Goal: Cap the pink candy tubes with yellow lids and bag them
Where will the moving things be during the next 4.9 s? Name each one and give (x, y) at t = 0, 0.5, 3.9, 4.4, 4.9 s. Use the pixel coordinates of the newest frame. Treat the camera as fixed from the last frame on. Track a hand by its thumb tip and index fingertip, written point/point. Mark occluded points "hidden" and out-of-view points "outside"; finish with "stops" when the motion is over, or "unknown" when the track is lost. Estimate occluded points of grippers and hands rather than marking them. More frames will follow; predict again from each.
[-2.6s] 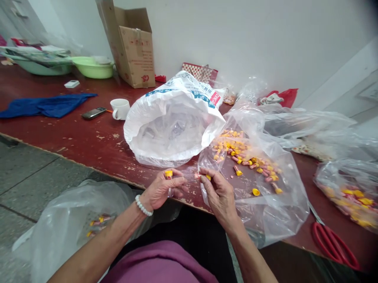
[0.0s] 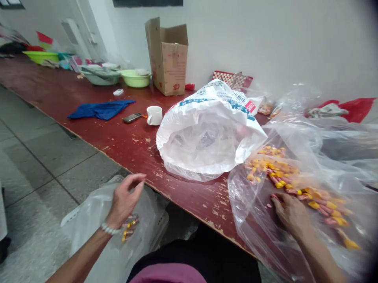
yellow lid with pink stick: hidden (272, 208) (194, 185) (198, 189) (203, 194)
bunch of clear tubes with yellow lids: hidden hidden (194, 190) (198, 198) (201, 207)
left hand: (142, 183)/(144, 177) (191, 157)/(196, 152) (202, 205)/(204, 184) unknown
right hand: (273, 196)/(272, 197) (279, 207)/(271, 201) unknown

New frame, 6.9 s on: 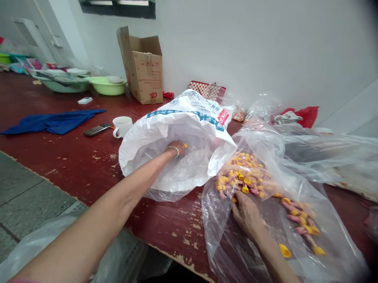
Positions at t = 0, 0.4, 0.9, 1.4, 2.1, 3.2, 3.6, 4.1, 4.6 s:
bunch of clear tubes with yellow lids: (184, 147) (163, 163) (170, 188) (176, 203) (119, 232) hidden hidden hidden hidden
yellow lid with pink stick: hidden (201, 204) (181, 196) (179, 213) (125, 242) hidden hidden hidden hidden
bunch of clear tubes with yellow lids: hidden hidden hidden hidden hidden hidden (146, 256) (174, 274) (175, 280)
yellow lid with pink stick: hidden hidden hidden hidden hidden hidden hidden (276, 227) (179, 272)
left hand: (185, 151)/(183, 151) (172, 162)/(174, 156) (182, 183)/(185, 177) (184, 206)/(186, 202) (129, 230)/(133, 224) (70, 273)/(74, 251) (153, 268)/(159, 237) outside/(192, 272) outside
right hand: (235, 201)/(231, 199) (207, 213)/(203, 198) (178, 200)/(189, 182) (170, 216)/(185, 183) (109, 253)/(129, 205) (156, 227)/(147, 216) (185, 258)/(181, 239) (270, 225)/(267, 216) outside/(179, 281)

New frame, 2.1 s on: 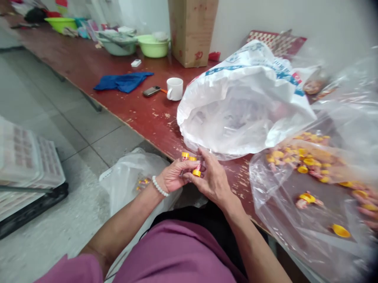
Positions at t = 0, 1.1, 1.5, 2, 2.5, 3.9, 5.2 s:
bunch of clear tubes with yellow lids: hidden hidden (208, 186) (235, 201) (241, 202) (215, 135) (231, 165)
yellow lid with pink stick: hidden hidden hidden (346, 203) (244, 199) (216, 130) (229, 156)
left hand: (200, 165)/(201, 162) (151, 182)/(150, 172) (215, 194)/(216, 178) (247, 210)/(249, 204) (259, 224)/(258, 213) (223, 125)/(224, 134) (249, 166)/(244, 158)
right hand: (185, 174)/(197, 148) (213, 171)/(205, 162) (249, 193)/(247, 180) (339, 200)/(335, 193) (236, 218)/(246, 204) (310, 209)/(296, 195) (263, 185)/(262, 178)

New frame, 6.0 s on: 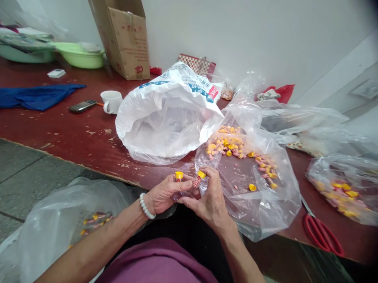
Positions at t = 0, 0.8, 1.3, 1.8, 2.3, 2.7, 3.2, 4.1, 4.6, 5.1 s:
bunch of clear tubes with yellow lids: (180, 185) (180, 198) hidden hidden hidden hidden hidden hidden hidden hidden
yellow lid with pink stick: (200, 178) (183, 195) hidden hidden hidden hidden hidden hidden hidden hidden
bunch of clear tubes with yellow lids: hidden hidden hidden hidden hidden hidden (164, 131) (189, 173) (193, 169) (195, 179)
yellow lid with pink stick: hidden hidden hidden hidden hidden hidden (227, 172) (197, 172) (198, 168) (202, 178)
yellow lid with pink stick: hidden hidden hidden hidden hidden hidden (229, 159) (229, 159) (228, 161) (223, 167)
left hand: (194, 184)/(198, 185) (192, 174)/(193, 182) unknown
right hand: (181, 197)/(200, 171) (177, 193)/(186, 177) (225, 163)/(234, 156) (212, 158)/(216, 151) (212, 160)/(212, 156) (219, 172)/(216, 168) (227, 173)/(225, 168) (196, 182)/(199, 173) (228, 174)/(221, 167) (224, 169)/(224, 167)

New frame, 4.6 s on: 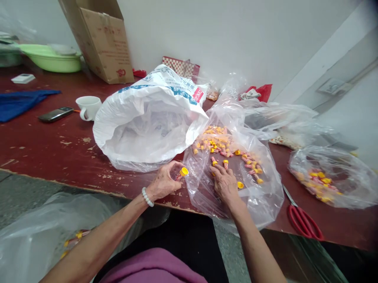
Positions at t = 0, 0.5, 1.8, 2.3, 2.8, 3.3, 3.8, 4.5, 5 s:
bunch of clear tubes with yellow lids: (180, 174) (181, 184) (189, 184) (191, 189) (192, 194) (185, 182) (186, 175) (184, 184) (183, 179)
yellow lid with pink stick: (184, 172) (188, 183) (192, 183) (195, 188) hidden hidden hidden hidden hidden
yellow lid with pink stick: (214, 162) (204, 171) hidden hidden hidden hidden hidden hidden hidden
yellow lid with pink stick: (226, 164) (226, 164) (220, 164) (207, 165) (196, 199) hidden hidden hidden hidden
left hand: (180, 182)/(185, 169) (186, 193)/(192, 177) (183, 193)/(193, 181) (185, 198)/(197, 181) (188, 208)/(200, 189) (181, 195)/(188, 172) (187, 184)/(188, 164) (186, 186)/(188, 170) (186, 185)/(186, 168)
right hand: (216, 174)/(209, 168) (208, 172)/(208, 170) (222, 167)/(216, 160) (208, 164)/(208, 162) (193, 205)/(192, 193) (216, 164)/(214, 159) (214, 161)/(212, 157) (187, 187)/(180, 179) (188, 192)/(177, 184)

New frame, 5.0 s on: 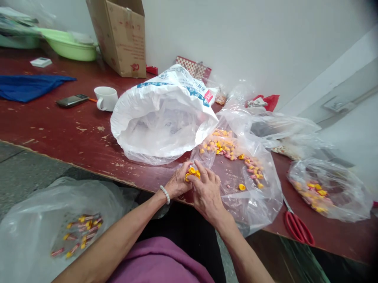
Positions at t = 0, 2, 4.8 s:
left hand: (194, 181)/(195, 165) (72, 211)/(72, 208) (163, 109)/(159, 110)
right hand: (197, 187)/(187, 178) (223, 164)/(225, 159) (173, 128)/(179, 115)

